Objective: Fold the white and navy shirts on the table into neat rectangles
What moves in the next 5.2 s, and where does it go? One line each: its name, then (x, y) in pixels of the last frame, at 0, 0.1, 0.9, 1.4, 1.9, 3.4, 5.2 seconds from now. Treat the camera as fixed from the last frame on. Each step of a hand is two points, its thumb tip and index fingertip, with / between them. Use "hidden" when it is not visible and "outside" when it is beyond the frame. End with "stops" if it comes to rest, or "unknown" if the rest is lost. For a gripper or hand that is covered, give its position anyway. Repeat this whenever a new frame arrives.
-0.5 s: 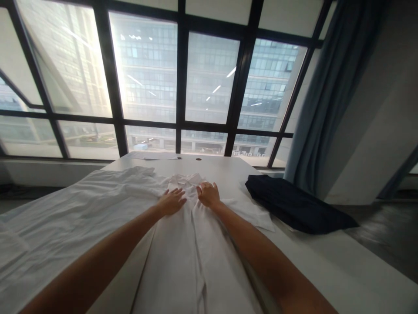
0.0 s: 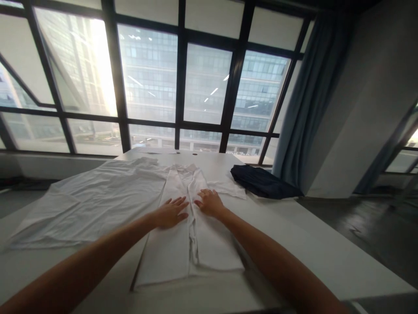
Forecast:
white shirt: (192, 214) (192, 221) hidden (192, 176) (188, 189) (185, 201) (190, 203)
left hand: (187, 214)/(189, 204) (184, 217)/(187, 208) (166, 214)/(173, 212) (171, 166)/(172, 169) (172, 176)/(167, 178) (161, 211)/(163, 208) (182, 188)/(180, 183)
right hand: (198, 201)/(198, 194) (202, 202)/(200, 196) (224, 213)/(216, 212) (209, 162)/(211, 171) (199, 172)/(202, 175) (213, 214)/(215, 207) unknown

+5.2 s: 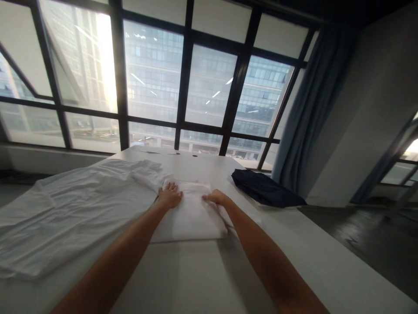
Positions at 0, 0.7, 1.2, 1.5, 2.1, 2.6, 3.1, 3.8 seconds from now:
white shirt: (191, 211) (220, 190) (262, 165) (265, 172) (274, 190) stops
white shirt: (78, 208) (78, 208) (78, 208) (78, 208) (99, 192) (116, 191) (149, 214) (182, 224)
left hand: (181, 192)/(179, 187) (173, 196)/(175, 194) (178, 194)/(178, 188) (178, 193)/(178, 188) (178, 195)/(179, 191) (179, 191)/(181, 184) (175, 202)/(175, 193) (180, 204)/(181, 196)

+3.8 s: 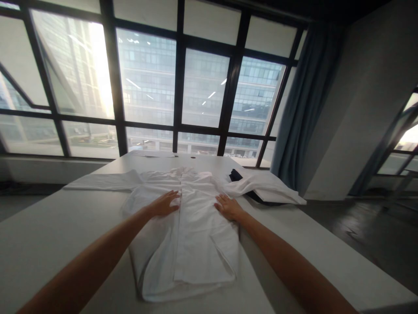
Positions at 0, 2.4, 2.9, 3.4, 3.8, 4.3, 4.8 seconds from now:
white shirt: (182, 225) (174, 226) (174, 216) (177, 218) (178, 217) (177, 216) (177, 219)
right hand: (215, 205)/(216, 199) (224, 193)/(226, 191) (194, 187)/(197, 181) (193, 178)/(195, 177) (189, 176)/(186, 175) (189, 177)/(191, 182) (197, 183)/(198, 174)

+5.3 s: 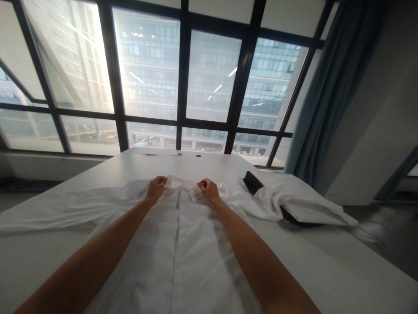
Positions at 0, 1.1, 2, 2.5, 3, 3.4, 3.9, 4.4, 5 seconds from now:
left hand: (168, 178)/(167, 180) (167, 189)/(166, 185) (166, 181)/(174, 173) (167, 179)/(171, 181) (169, 178)/(170, 178) (167, 180)/(167, 182) (169, 183)/(172, 184) (166, 178)/(167, 179) (189, 192)/(189, 190)
right hand: (199, 184)/(200, 185) (205, 175)/(205, 183) (178, 189)/(178, 190) (177, 191)/(179, 194) (179, 189)/(181, 194) (200, 182)/(200, 181) (199, 183)/(200, 184) (204, 187)/(201, 185) (202, 178)/(205, 178)

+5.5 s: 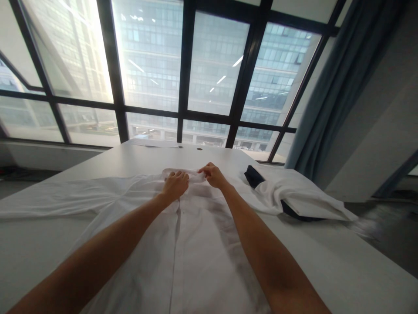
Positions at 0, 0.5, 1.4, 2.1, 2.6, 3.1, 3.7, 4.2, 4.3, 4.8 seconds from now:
white shirt: (177, 235) (177, 234) (178, 226) (177, 223) (177, 228) (177, 234) (179, 224) stops
left hand: (187, 181)/(187, 180) (183, 182)/(185, 182) (187, 162)/(184, 162) (160, 182)/(161, 177) (122, 180)/(122, 177) (120, 181)/(115, 176) (193, 179)/(192, 173) (186, 175)/(190, 174) (188, 177)/(191, 178) (188, 176)/(192, 174)
right hand: (208, 176)/(198, 173) (206, 177)/(203, 177) (198, 164)/(195, 159) (212, 179)/(214, 177) (235, 189)/(239, 185) (231, 189)/(237, 188) (198, 175)/(192, 171) (201, 176)/(194, 171) (201, 175)/(195, 171) (199, 170)/(199, 167)

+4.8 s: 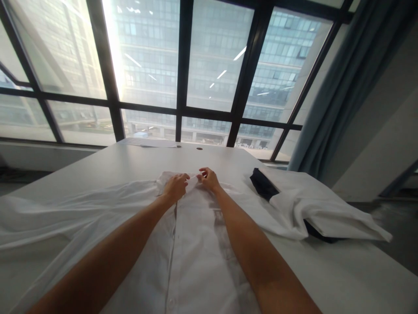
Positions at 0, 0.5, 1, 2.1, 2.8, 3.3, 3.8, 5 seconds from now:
white shirt: (174, 242) (174, 241) (176, 240) (178, 237) (179, 242) (182, 236) (184, 238) (184, 242)
left hand: (186, 183)/(191, 180) (161, 177)/(162, 175) (166, 176)/(172, 173) (172, 183)/(171, 174) (164, 196)/(163, 186) (170, 186)/(170, 184) (183, 176)/(184, 177) (185, 177)/(184, 183)
right hand: (198, 175)/(199, 171) (195, 179)/(194, 179) (188, 187)/(187, 184) (182, 185)/(186, 179) (226, 192)/(234, 187) (215, 187)/(218, 183) (191, 179)/(187, 176) (187, 178)/(187, 178)

